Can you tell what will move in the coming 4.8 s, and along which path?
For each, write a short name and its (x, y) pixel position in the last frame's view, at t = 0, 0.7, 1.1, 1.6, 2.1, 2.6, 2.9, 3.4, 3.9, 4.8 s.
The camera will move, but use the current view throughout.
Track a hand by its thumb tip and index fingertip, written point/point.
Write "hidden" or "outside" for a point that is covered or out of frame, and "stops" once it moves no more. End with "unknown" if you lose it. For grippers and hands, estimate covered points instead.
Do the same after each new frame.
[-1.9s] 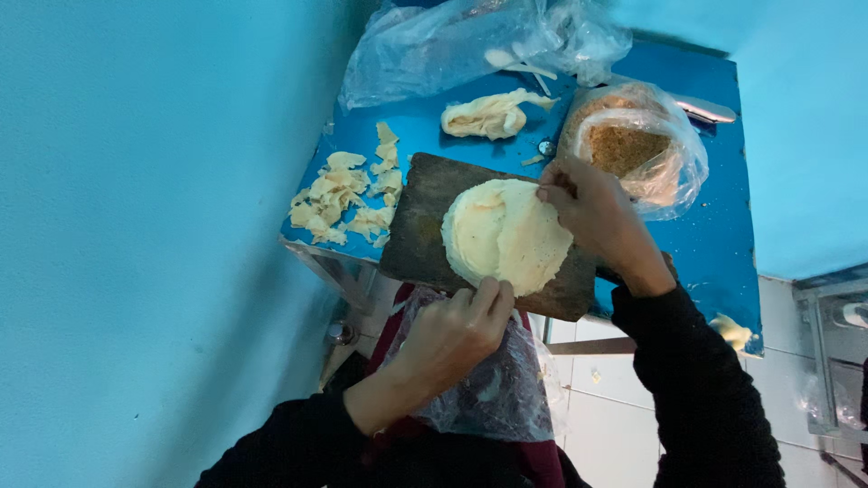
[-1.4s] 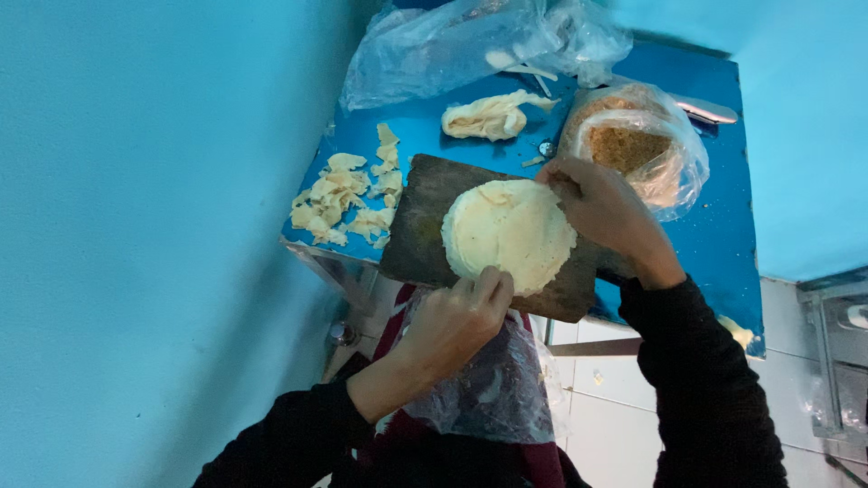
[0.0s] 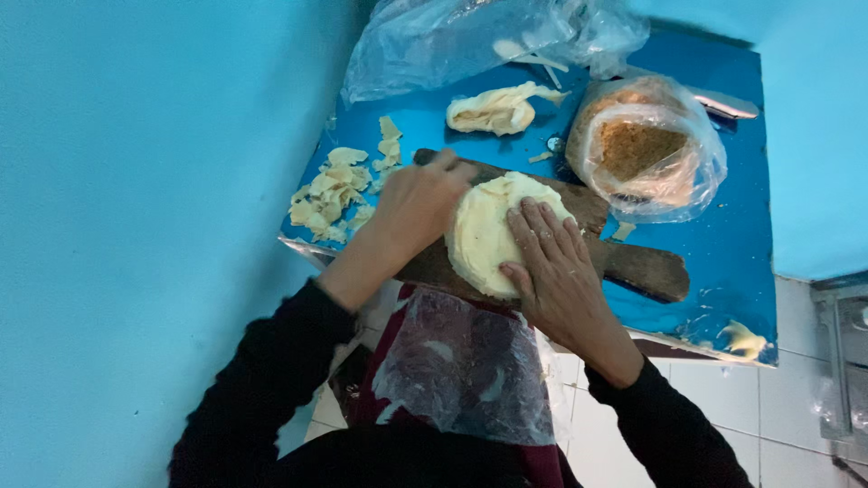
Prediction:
thin round dough wrapper: (503, 232) (503, 232) (518, 235) (466, 298) (524, 301) (528, 255) (536, 255) (543, 232) (546, 228) (515, 237)
small torn dough scrap: hidden (426, 219) (396, 200) hidden hidden hidden hidden hidden hidden hidden
left hand: (459, 186)/(465, 174) (439, 159)/(435, 139) (403, 159)/(377, 164) (510, 221)/(527, 223) (508, 289)/(514, 282) (505, 231)/(515, 239) (506, 227)/(515, 226) (481, 236)/(487, 217) (475, 243)/(487, 214) (473, 198)/(491, 190)
right hand: (506, 264)/(516, 211) (500, 243)/(514, 191) (538, 238)/(536, 198) (499, 297)/(494, 249) (575, 250)/(576, 235) (598, 222)/(605, 209) (593, 211)/(600, 195) (607, 193)/(620, 179) (608, 189)/(620, 173) (572, 216)/(580, 202)

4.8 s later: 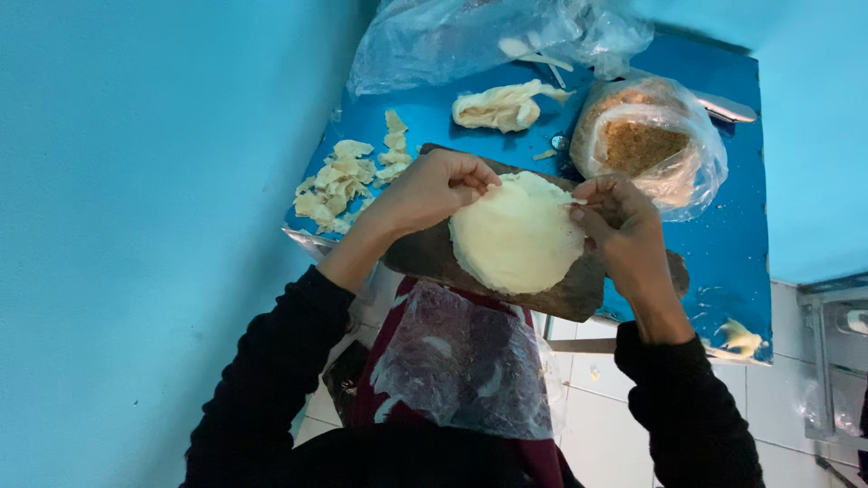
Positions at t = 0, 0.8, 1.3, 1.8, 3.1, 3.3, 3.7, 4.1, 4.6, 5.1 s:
thin round dough wrapper: (518, 233) (530, 266) (540, 230) (567, 234) (517, 225) (521, 232) stops
long kitchen knife: (694, 98) (694, 98) (694, 98) (694, 98) (694, 98) (694, 98) (694, 98) (695, 96) (696, 78) outside
left hand: (477, 194)/(494, 186) (573, 217)/(594, 138) (530, 204)/(532, 201) (564, 200)/(570, 176) (499, 181)/(492, 170) (497, 190)/(489, 151) (505, 225)/(483, 166) (497, 233)/(479, 181) (502, 236)/(479, 185) (488, 220)/(460, 172)
right hand: (575, 213)/(582, 200) (548, 236)/(550, 220) (599, 192)/(603, 163) (626, 193)/(653, 194) (545, 175)/(549, 172) (551, 199)/(563, 167) (565, 210)/(559, 172) (737, 53)/(731, 24) (738, 92)/(738, 68) outside

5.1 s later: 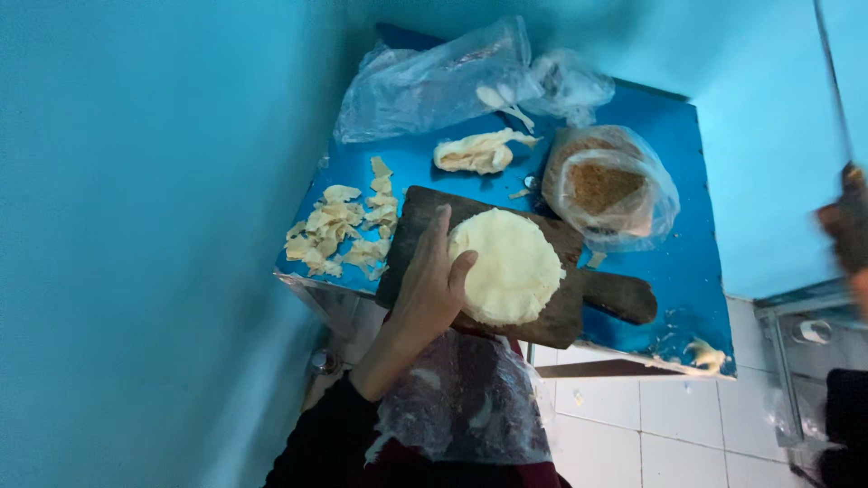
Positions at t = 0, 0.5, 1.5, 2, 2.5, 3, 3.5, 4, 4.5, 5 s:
long kitchen knife: (842, 129) (580, 226) (502, 305) (499, 287) (501, 287) (503, 281) (499, 278) (500, 276) (502, 260) (500, 280)
left hand: (472, 255)/(444, 211) (478, 275)/(463, 231) (491, 299)/(495, 254) (490, 301)/(492, 257) (490, 302)/(495, 255) (492, 304)/(497, 253) (494, 289)/(495, 236) (491, 287)/(493, 241) (495, 294)/(494, 243) (489, 284)/(490, 242)
right hand: (816, 228)/(804, 228) (557, 313)/(560, 296) (493, 390)/(503, 356) (482, 376)/(516, 323) (481, 378)/(512, 313) (474, 371)/(521, 307) (468, 371)/(515, 303) (471, 379)/(512, 309) (481, 347)/(518, 277) (482, 370)/(518, 299)

